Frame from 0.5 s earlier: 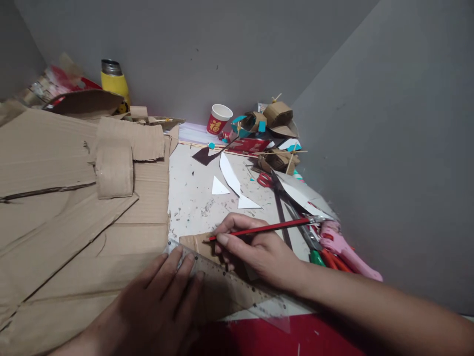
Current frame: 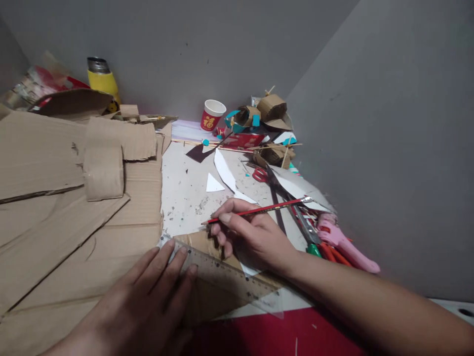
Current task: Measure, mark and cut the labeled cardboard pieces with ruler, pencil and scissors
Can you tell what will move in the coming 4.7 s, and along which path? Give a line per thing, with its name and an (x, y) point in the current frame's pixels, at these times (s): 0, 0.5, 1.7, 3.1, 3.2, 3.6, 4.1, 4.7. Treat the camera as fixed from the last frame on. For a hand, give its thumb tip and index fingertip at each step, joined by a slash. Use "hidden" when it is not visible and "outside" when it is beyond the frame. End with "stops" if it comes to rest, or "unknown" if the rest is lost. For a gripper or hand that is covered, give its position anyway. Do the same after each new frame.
red and black pencil: (256, 211) (261, 212) (223, 218) (244, 203) (244, 202) (241, 206) (221, 218) (219, 218)
left hand: (195, 322)/(194, 273) (179, 313)/(193, 272) (183, 314)/(195, 268) (175, 312)/(191, 268) (176, 311)/(190, 268) (180, 311)/(190, 269) (190, 314)/(191, 266) (184, 313)/(190, 266)
right hand: (216, 214)/(216, 220) (217, 217)/(220, 224) (189, 235)/(190, 237) (203, 213)/(208, 218) (204, 211)/(209, 217) (201, 218)/(204, 221) (190, 233)/(189, 235) (189, 235)/(189, 237)

